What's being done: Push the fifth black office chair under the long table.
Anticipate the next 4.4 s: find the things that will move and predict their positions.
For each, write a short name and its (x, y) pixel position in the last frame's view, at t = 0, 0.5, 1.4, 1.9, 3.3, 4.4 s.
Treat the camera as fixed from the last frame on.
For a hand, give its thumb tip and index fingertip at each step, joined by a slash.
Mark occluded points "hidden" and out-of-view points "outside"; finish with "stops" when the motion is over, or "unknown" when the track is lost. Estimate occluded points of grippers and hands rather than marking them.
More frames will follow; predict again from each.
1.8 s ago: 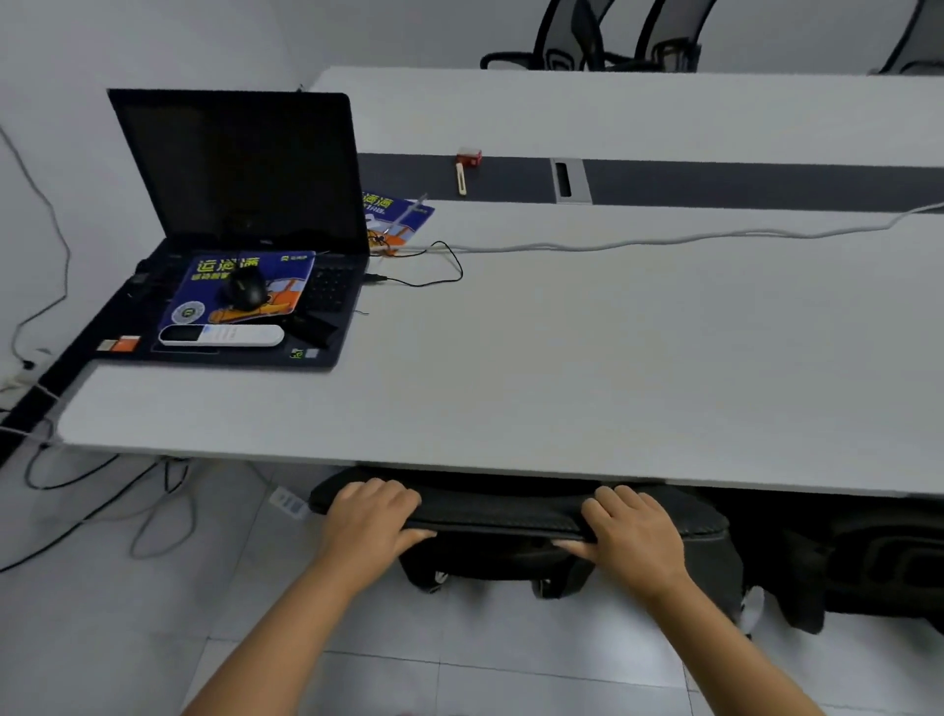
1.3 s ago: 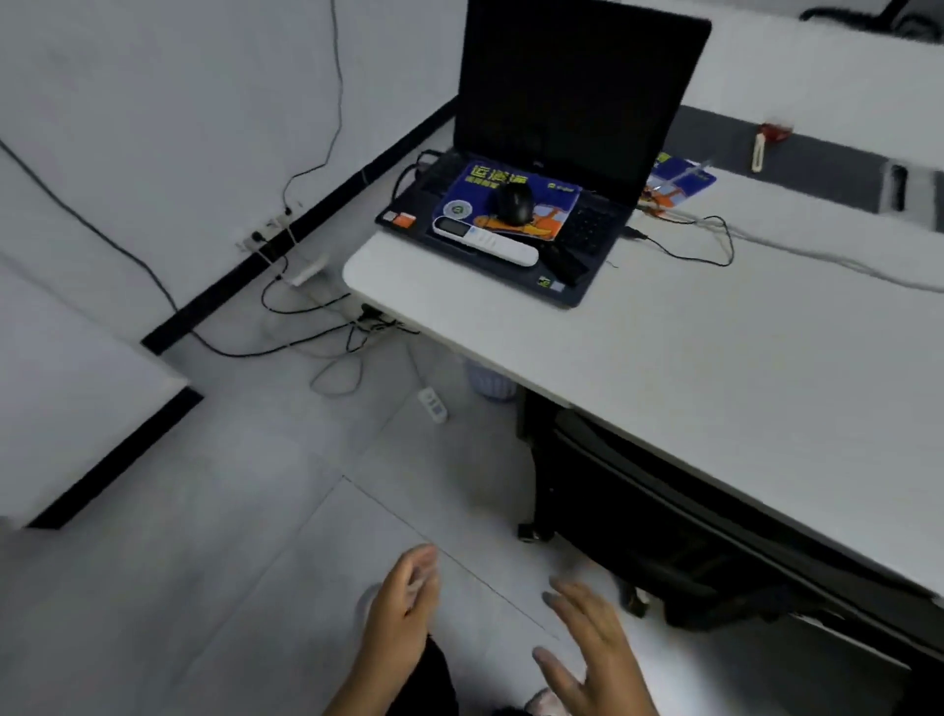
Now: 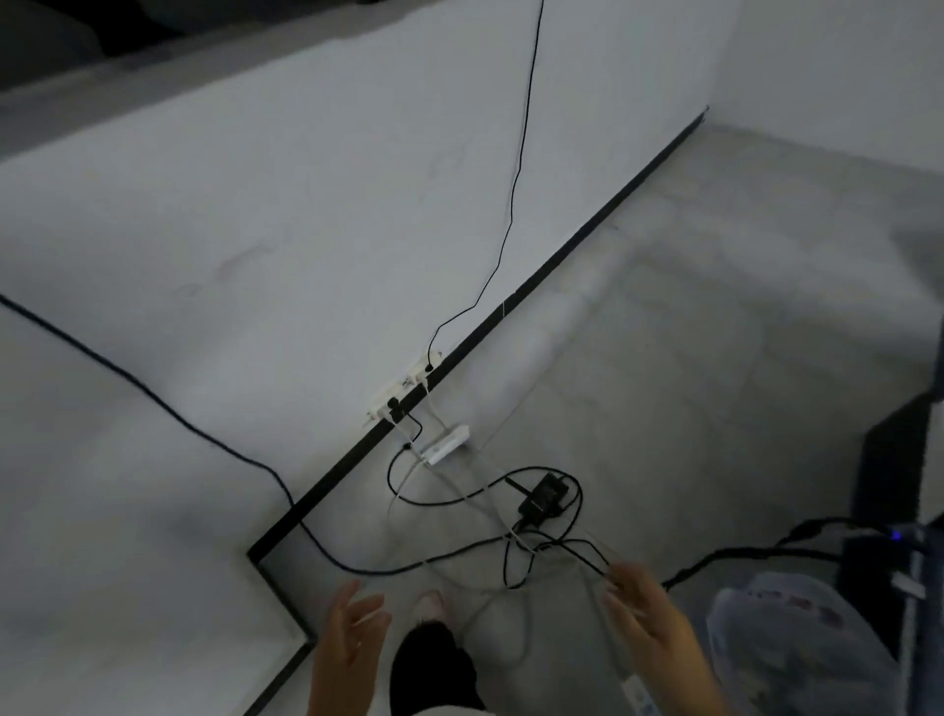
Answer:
left hand: (371, 617)/(355, 582) (445, 326)/(450, 312) (605, 177)/(613, 173) (699, 101)/(705, 96) (895, 46)/(903, 43) outside
right hand: (598, 602)/(596, 577) (533, 368)/(536, 358) (686, 197)/(691, 193) (754, 129)/(763, 123) (939, 49)/outside outside

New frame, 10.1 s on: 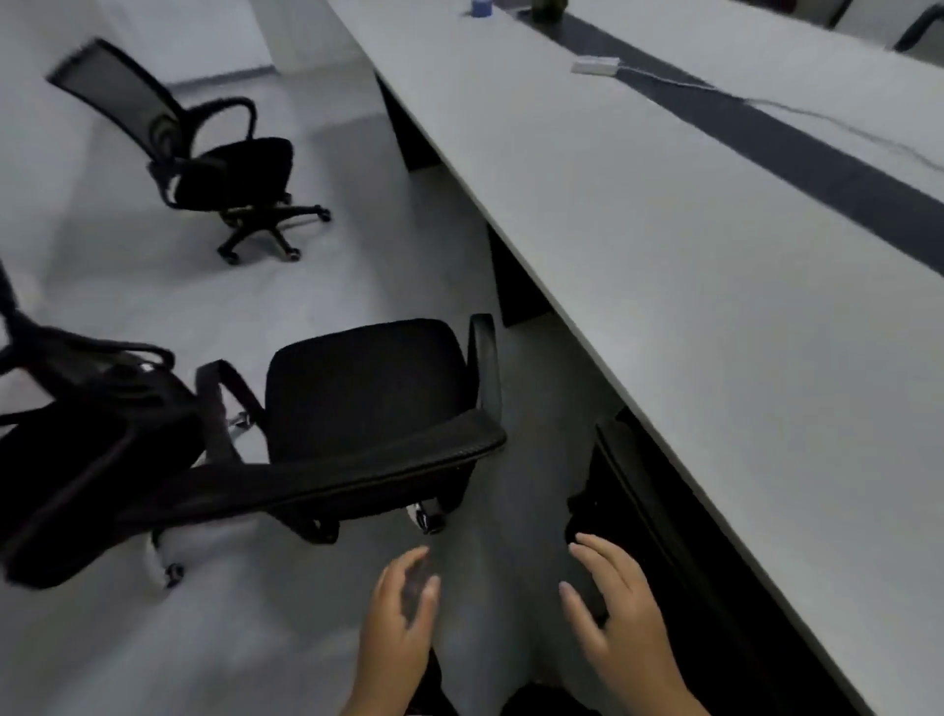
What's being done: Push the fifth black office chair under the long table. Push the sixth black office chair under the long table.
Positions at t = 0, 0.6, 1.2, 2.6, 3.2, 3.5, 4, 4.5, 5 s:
black mesh office chair with chrome base: (361, 421) (262, 410) (262, 382) (218, 334) (306, 302) (356, 273) (376, 233) (372, 210) (375, 212)
left hand: (429, 574)/(430, 549) (216, 475)/(225, 484) (204, 483)/(193, 470) (112, 351)/(146, 359) (224, 311)/(236, 312) (282, 278)/(287, 285) (319, 225)/(327, 238) (311, 208)/(322, 223) (321, 211)/(328, 223)
right hand: (559, 574)/(569, 562) (340, 461)/(405, 462) (282, 464)/(355, 471) (203, 489)/(211, 465) (272, 411)/(276, 410) (320, 392)/(336, 371) (351, 315)/(361, 310) (342, 288)/(338, 300) (358, 292)/(355, 302)

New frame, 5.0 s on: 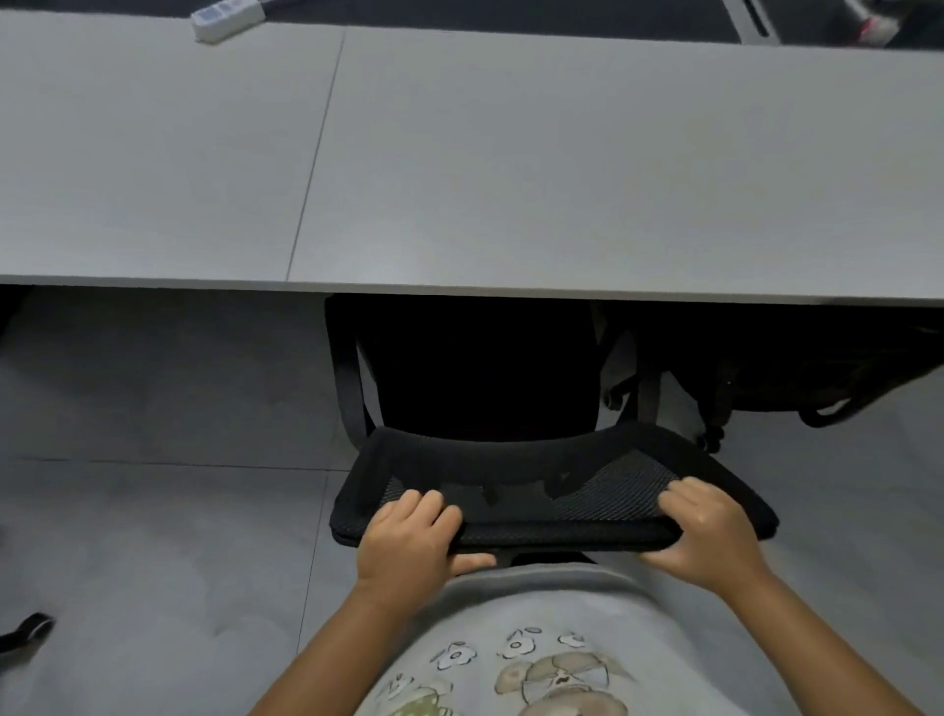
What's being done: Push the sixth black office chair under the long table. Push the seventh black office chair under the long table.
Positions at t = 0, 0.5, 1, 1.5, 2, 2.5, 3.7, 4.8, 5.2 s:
black mesh office chair with chrome base: (509, 435) (507, 440) (502, 424) (522, 387) (511, 359) outside stops
left hand: (500, 532)/(441, 528) (483, 566)/(427, 542) (455, 506)/(397, 487) (508, 429)/(445, 434) (503, 326)/(441, 342) (498, 329)/(472, 336) outside outside outside
right hand: (627, 521)/(678, 531) (614, 562)/(670, 578) (570, 536)/(630, 551) (601, 447)/(674, 447) (582, 372)/(646, 358) (598, 335)/(595, 314) outside outside outside

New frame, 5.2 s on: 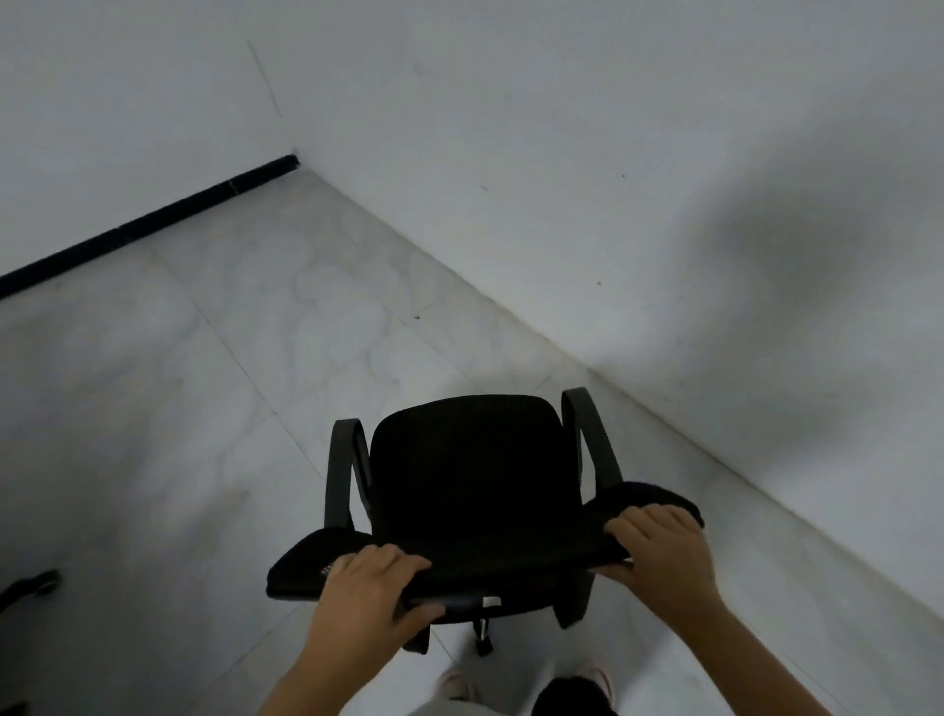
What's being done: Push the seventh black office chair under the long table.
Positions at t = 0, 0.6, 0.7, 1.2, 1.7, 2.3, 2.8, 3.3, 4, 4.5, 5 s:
black mesh office chair with chrome base: (475, 509) (553, 421) (550, 401) (542, 331) (564, 301) (657, 392) (637, 576) outside hidden hidden hidden
left hand: (451, 642)/(434, 604) (574, 466)/(553, 446) (580, 444)/(563, 424) (593, 358)/(582, 354) (625, 361)/(602, 352) (684, 402)/(701, 448) (664, 566)/(695, 597) outside unknown
right hand: (577, 549)/(611, 541) (620, 410)/(630, 379) (616, 392)/(624, 360) (576, 312)/(571, 286) (580, 305)/(568, 273) (610, 378)/(583, 348) (567, 492)/(536, 464) outside outside unknown

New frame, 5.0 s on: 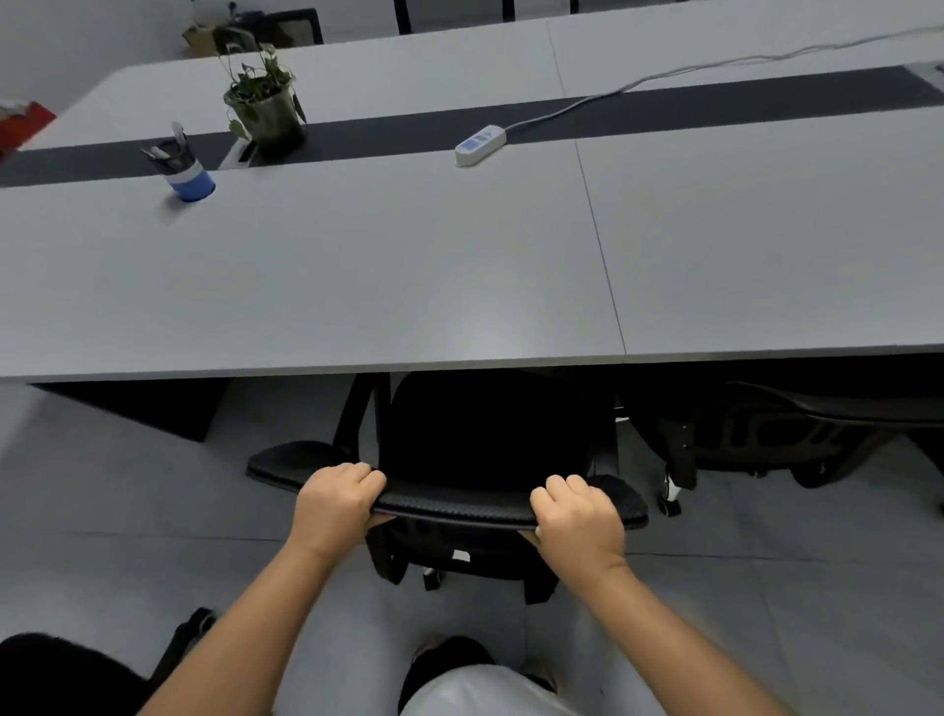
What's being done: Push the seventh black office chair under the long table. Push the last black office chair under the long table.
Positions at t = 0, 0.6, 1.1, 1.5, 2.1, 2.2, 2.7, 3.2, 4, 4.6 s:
black mesh office chair with chrome base: (472, 480) (418, 553) (324, 595) (325, 549) (434, 392) (429, 384) (417, 393) (377, 395) hidden hidden
left hand: (414, 477)/(368, 499) (381, 581)/(349, 583) (287, 625)/(259, 630) (336, 558)/(302, 580) (419, 400)/(378, 401) (423, 369)/(382, 394) (418, 429)/(389, 404) (322, 463)/(320, 444) outside outside
right hand: (563, 531)/(553, 537) (544, 576)/(550, 610) (474, 643)/(473, 626) (443, 521)/(504, 531) (523, 415)/(541, 395) (524, 393)/(540, 389) (525, 417)/(536, 391) (334, 427)/(351, 427) outside outside

